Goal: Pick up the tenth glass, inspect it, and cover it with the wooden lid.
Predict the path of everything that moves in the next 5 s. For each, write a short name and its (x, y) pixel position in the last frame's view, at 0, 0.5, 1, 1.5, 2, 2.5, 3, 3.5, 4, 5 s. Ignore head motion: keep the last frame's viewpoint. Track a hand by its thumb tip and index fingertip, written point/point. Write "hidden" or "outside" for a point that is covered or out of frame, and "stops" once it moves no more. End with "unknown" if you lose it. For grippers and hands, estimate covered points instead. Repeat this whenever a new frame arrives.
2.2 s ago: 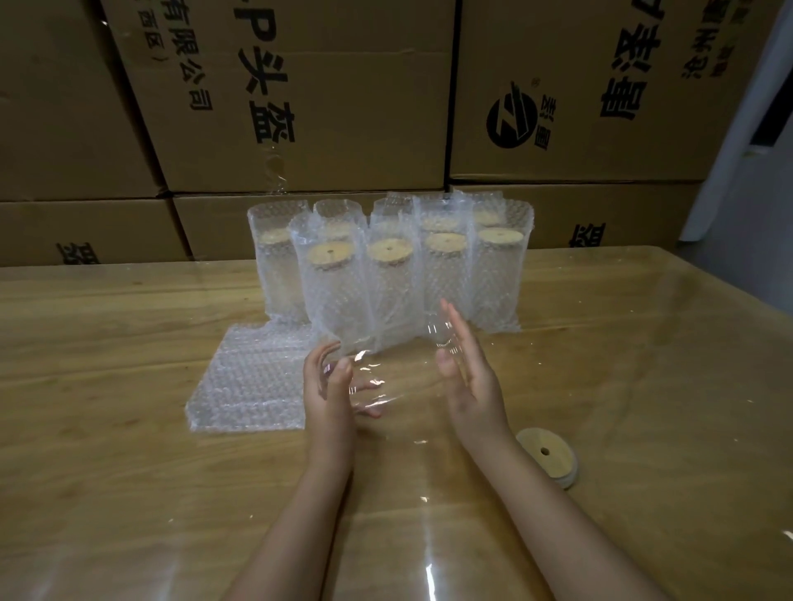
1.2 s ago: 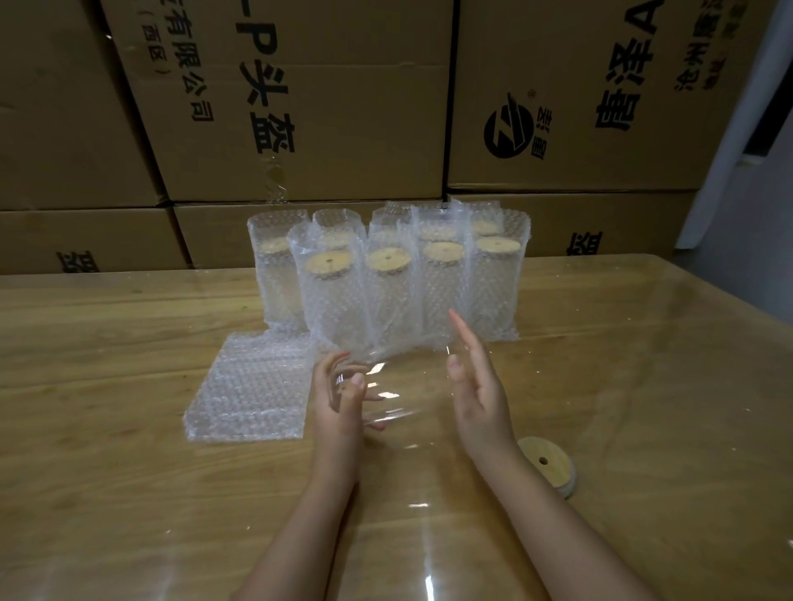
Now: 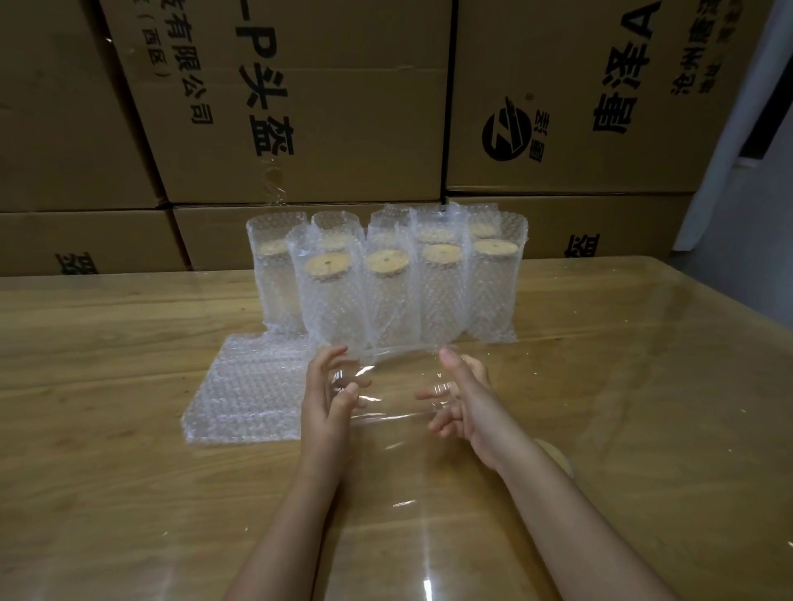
clear drinking glass: (394, 384) (390, 385) (409, 382) (395, 381) (376, 308) (387, 341) (434, 335) (413, 307) (414, 324) (405, 406)
left hand: (356, 381)/(347, 345) (336, 363)/(344, 351) (363, 380)/(398, 383) (405, 344)/(400, 331) (359, 278)/(324, 243) (369, 284)/(382, 291) (425, 288)/(430, 274) (433, 318)/(410, 269) (437, 357)/(380, 262) (409, 306)/(464, 336)
right hand: (439, 351)/(439, 352) (413, 391)/(421, 333) (399, 381)/(445, 302) (405, 313)/(409, 271) (392, 324)/(407, 272) (398, 326)/(409, 270) (445, 292)/(463, 248) (461, 279)/(406, 274) (390, 327)/(373, 340) (436, 297)/(404, 293)

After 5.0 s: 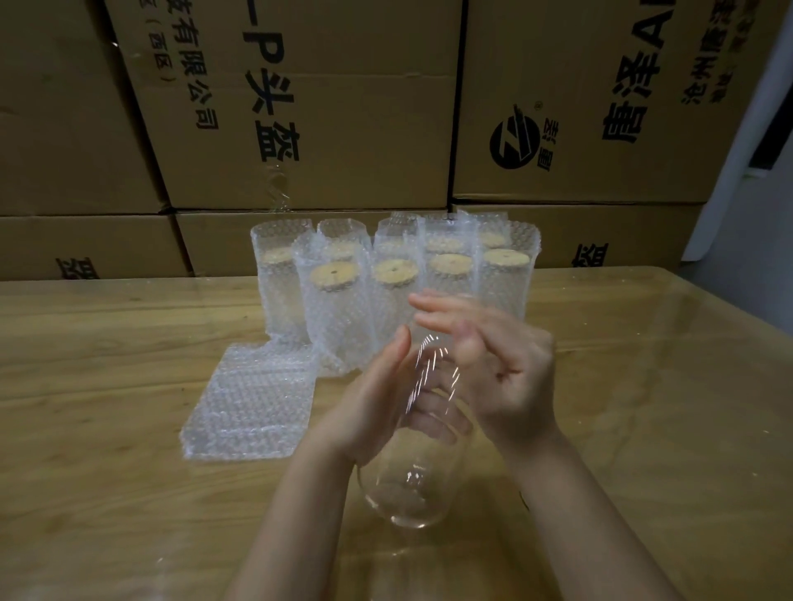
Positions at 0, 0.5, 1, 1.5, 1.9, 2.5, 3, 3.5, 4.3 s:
clear drinking glass: (421, 434) (385, 341) (396, 346) (416, 379) (424, 396) (423, 404) (423, 404) (423, 404) (434, 407)
round wooden lid with a hole: (559, 490) (559, 490) (559, 493) (559, 495) (547, 475) (508, 286) (430, 336) (425, 342) (436, 342)
left hand: (423, 323)/(479, 353) (369, 333)/(357, 288) (384, 346)/(357, 287) (421, 375)/(383, 329) (430, 386)/(394, 342) (384, 358)/(387, 348) (413, 332)/(416, 324) (419, 353)/(409, 327) (465, 334)/(437, 312)
right hand: (453, 314)/(418, 309) (426, 332)/(388, 330) (420, 342)/(380, 373) (509, 493)/(540, 474) (514, 471)/(524, 468) (512, 282)/(519, 259) (428, 346)/(428, 317) (438, 337)/(429, 329) (393, 409)/(419, 350)

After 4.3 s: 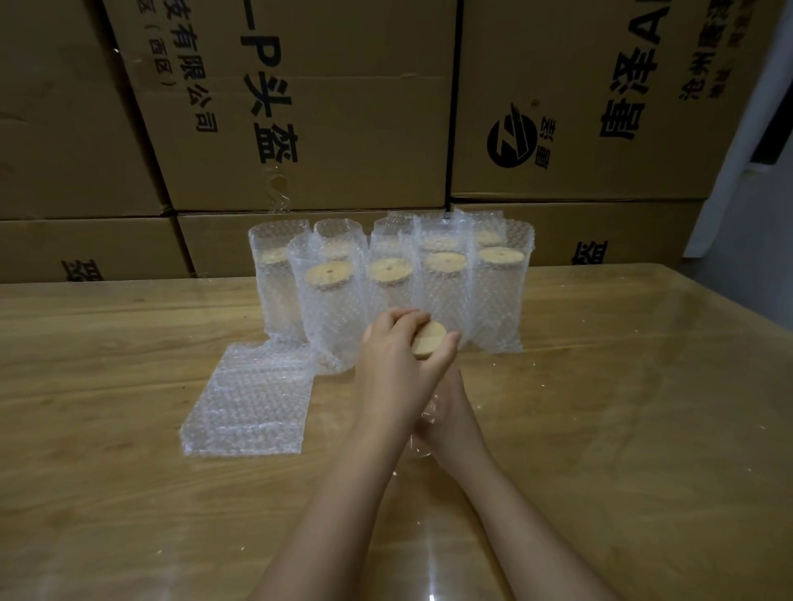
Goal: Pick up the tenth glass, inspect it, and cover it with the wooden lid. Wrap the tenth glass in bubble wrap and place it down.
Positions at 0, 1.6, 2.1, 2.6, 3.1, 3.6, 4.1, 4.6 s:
clear drinking glass: (428, 404) (414, 405) stops
round wooden lid with a hole: (425, 338) (414, 340) stops
bubble wrap pouch: (252, 399) (246, 392) (224, 337) (325, 324) (395, 270) (404, 275) (411, 282) (399, 326)
left hand: (457, 331)/(430, 310) (278, 402)/(283, 408) (207, 299)/(220, 293) (223, 297)/(235, 258) (325, 314)/(333, 305) (308, 302)/(313, 311) (261, 268)/(285, 254) (302, 315)/(285, 263)
right hand: (387, 406)/(413, 347) (440, 372)/(422, 378) (493, 300)/(482, 292) (444, 333)/(440, 247) (486, 274)/(479, 286) (523, 279)/(521, 282) (579, 244)/(553, 247) (497, 312)/(499, 296)

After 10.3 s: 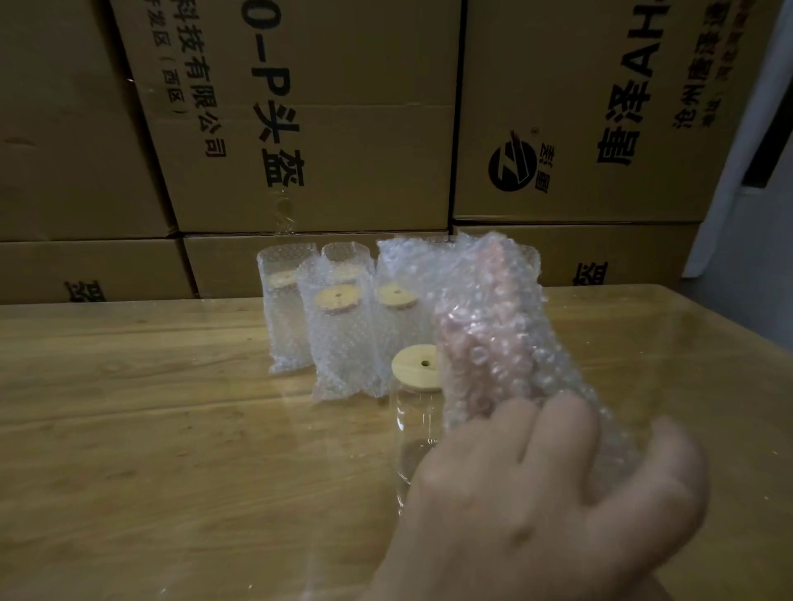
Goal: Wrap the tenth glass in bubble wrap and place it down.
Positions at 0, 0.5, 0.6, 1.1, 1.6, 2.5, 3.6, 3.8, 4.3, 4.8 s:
clear drinking glass: (420, 427) (420, 427) (420, 427) (420, 427) (420, 427) (420, 427) (423, 323) (432, 330) (427, 363) (428, 422)
round wooden lid with a hole: (423, 366) (423, 366) (423, 366) (423, 366) (423, 366) (423, 366) (522, 281) (520, 291) (485, 308) (432, 354)
bubble wrap pouch: hidden (468, 334) (460, 321) (374, 342) (344, 430) (354, 373) (347, 436) (334, 449) (359, 432) (422, 434)

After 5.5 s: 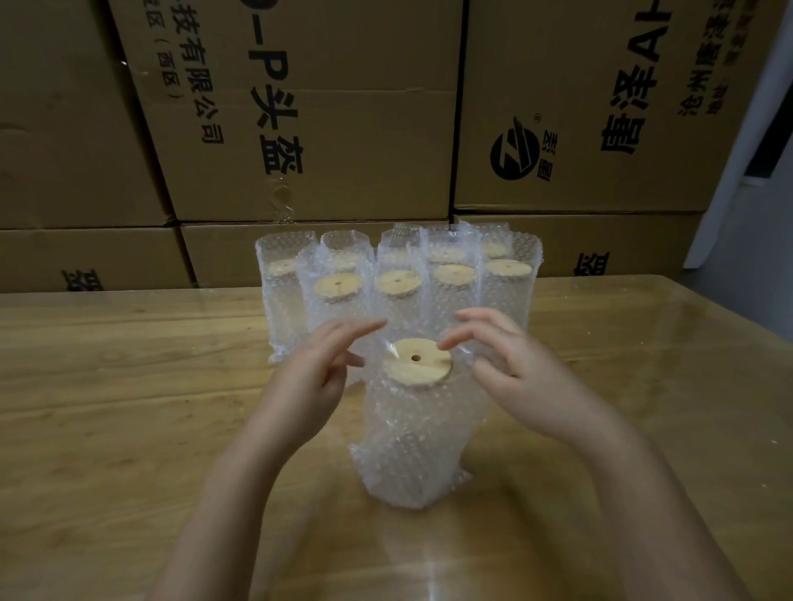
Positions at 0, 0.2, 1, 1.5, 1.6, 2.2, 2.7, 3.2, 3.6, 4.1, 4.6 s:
clear drinking glass: (414, 427) (413, 429) (401, 434) (402, 430) (404, 427) (409, 421) (414, 415) (413, 434) (410, 429) (405, 429) (278, 400)
round wooden lid with a hole: (416, 361) (415, 361) (404, 376) (405, 371) (407, 365) (412, 361) (423, 346) (406, 363) (403, 351) (395, 359) (264, 339)
bubble wrap pouch: (415, 421) (414, 419) (403, 412) (404, 413) (406, 410) (414, 401) (416, 401) (406, 424) (410, 412) (410, 406) (279, 381)
left hand: (344, 359)/(390, 323) (349, 356)/(366, 339) (331, 360)/(340, 347) (329, 344)/(334, 343) (330, 343)/(336, 340) (417, 471)/(401, 375) (428, 418)/(407, 378) (396, 395)/(401, 383) (428, 408)/(423, 398) (436, 448)/(394, 377) (317, 395)/(251, 348)
right hand: (462, 355)/(433, 353) (482, 377)/(460, 376) (477, 337)/(469, 343) (474, 333)/(466, 334) (478, 329)/(470, 329) (470, 325)/(478, 298) (462, 349)/(448, 347) (429, 440)/(420, 406) (425, 431)/(423, 396) (436, 435)/(435, 392) (478, 411)/(478, 393)

